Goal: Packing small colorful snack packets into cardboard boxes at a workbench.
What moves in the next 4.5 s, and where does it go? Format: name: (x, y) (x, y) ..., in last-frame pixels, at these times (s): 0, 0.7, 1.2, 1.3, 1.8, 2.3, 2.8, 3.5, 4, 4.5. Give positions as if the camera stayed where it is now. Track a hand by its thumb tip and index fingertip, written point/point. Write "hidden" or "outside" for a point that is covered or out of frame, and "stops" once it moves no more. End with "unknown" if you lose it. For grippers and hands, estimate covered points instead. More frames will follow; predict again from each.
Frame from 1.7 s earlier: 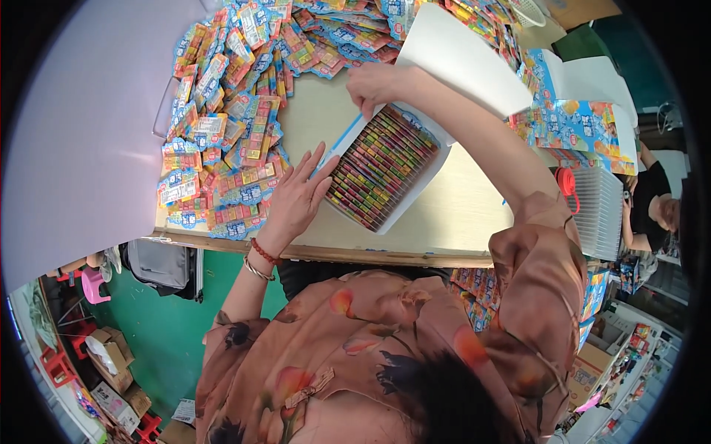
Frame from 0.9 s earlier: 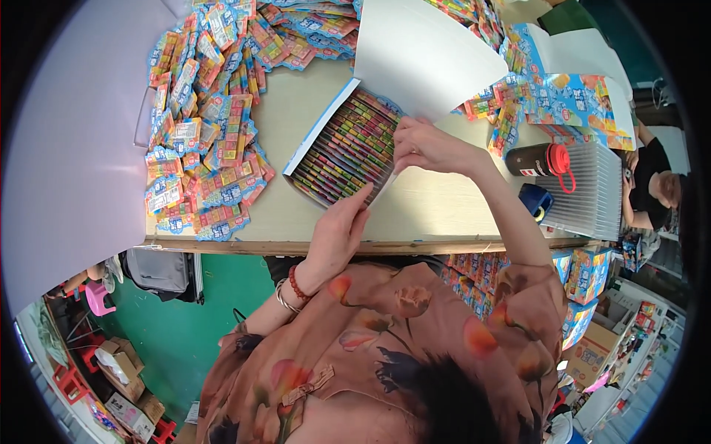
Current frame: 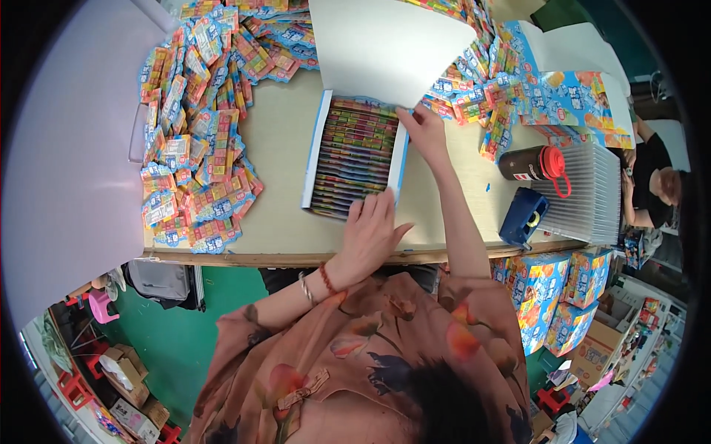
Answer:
blue printed snack box with hinged lid: (355, 155) (367, 150) (367, 153) (366, 152) (369, 153) (364, 155) (362, 152) (367, 144) (368, 147) (379, 153)
small strip of clear tape: hidden hidden hidden hidden hidden hidden hidden hidden (508, 251) (393, 214)
left hand: (393, 219)/(390, 190) (332, 106)/(336, 91) (331, 209)/(334, 156) (330, 215)/(331, 157) (330, 209)/(324, 183) (334, 211)/(340, 189) (343, 208)/(367, 201) (353, 205)/(370, 196) (357, 207)/(374, 197) (376, 213)/(384, 195)
right hand: (398, 113)/(398, 111) (414, 116)/(399, 99) (396, 215)/(404, 166) (398, 213)/(406, 163) (407, 206)/(406, 177) (397, 216)/(394, 204) (380, 214)/(385, 209) (532, 236)/(524, 240) (507, 249)/(502, 253) (403, 218)/(398, 224)

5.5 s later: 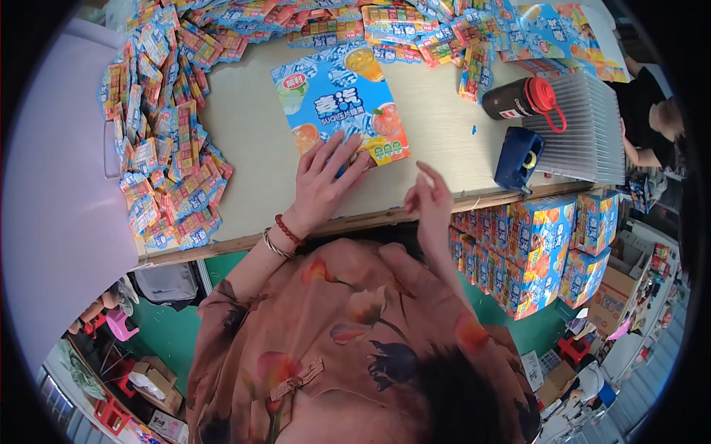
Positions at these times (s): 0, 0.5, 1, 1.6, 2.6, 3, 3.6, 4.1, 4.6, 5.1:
blue printed snack box with hinged lid: (339, 109) (343, 110) (498, 212) (518, 332) hidden hidden hidden hidden hidden hidden
left hand: (360, 171)/(365, 153) (309, 150)/(298, 125) (426, 312)/(447, 213) outside outside outside (249, 432)/outside (217, 402)/(207, 435) (179, 398)/(170, 398) (359, 191)/(383, 150)
right hand: (418, 174)/(415, 164) (377, 107)/(380, 116) (508, 273)/(525, 234) (508, 353)/(511, 347) (590, 325)/(595, 324) (627, 208)/(629, 197) (624, 164)/(618, 149) (594, 126)/(587, 114) (591, 45)/(596, 41) (585, 46)/(598, 49)

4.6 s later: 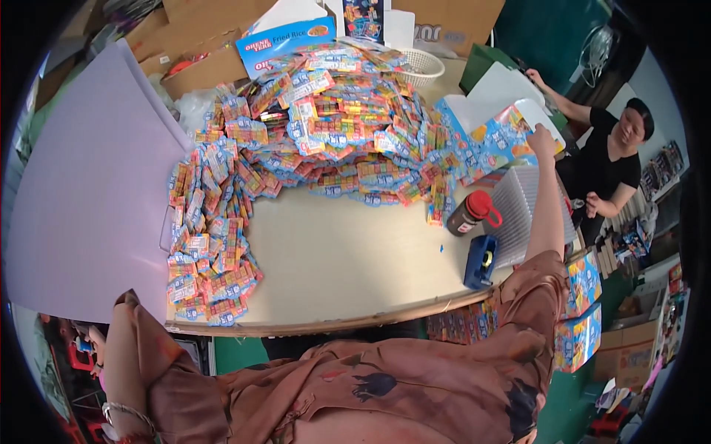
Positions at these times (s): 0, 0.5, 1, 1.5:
left hand: (182, 387)/(190, 357) (335, 270)/(346, 248) (362, 277)/(370, 266) unknown
right hand: (534, 133)/(539, 127) (533, 137)/(543, 133) (538, 140)/(541, 142) (540, 135)/(546, 136)

